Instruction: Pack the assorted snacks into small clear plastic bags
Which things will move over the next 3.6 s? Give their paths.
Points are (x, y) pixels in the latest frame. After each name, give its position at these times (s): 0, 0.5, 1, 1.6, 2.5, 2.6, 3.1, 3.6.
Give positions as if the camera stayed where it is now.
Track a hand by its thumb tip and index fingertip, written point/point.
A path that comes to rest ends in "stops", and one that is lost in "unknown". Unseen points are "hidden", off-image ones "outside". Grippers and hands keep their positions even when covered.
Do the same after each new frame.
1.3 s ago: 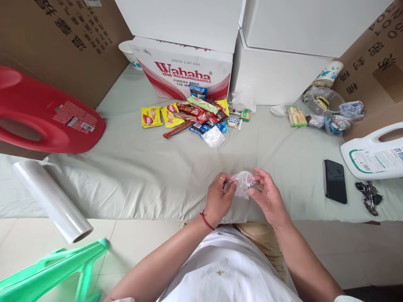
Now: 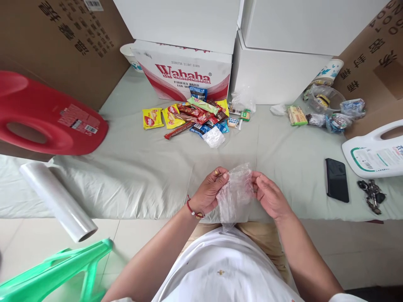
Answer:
small clear plastic bag: (236, 193) (244, 175) (245, 175) (240, 178) (235, 185) (235, 183) (230, 185) (227, 188)
left hand: (230, 174)/(226, 178) (243, 184)/(239, 185) (236, 192)/(244, 190) (225, 170)/(223, 176) (203, 161)/(202, 167) (203, 160)/(201, 166) (195, 181)/(199, 198) (218, 194)/(216, 197)
right hand: (257, 177)/(249, 177) (241, 184)/(243, 180) (266, 161)/(262, 166) (262, 170)/(261, 172) (219, 209)/(221, 194) (223, 202)/(222, 192) (231, 193)/(223, 189) (220, 197)/(219, 190)

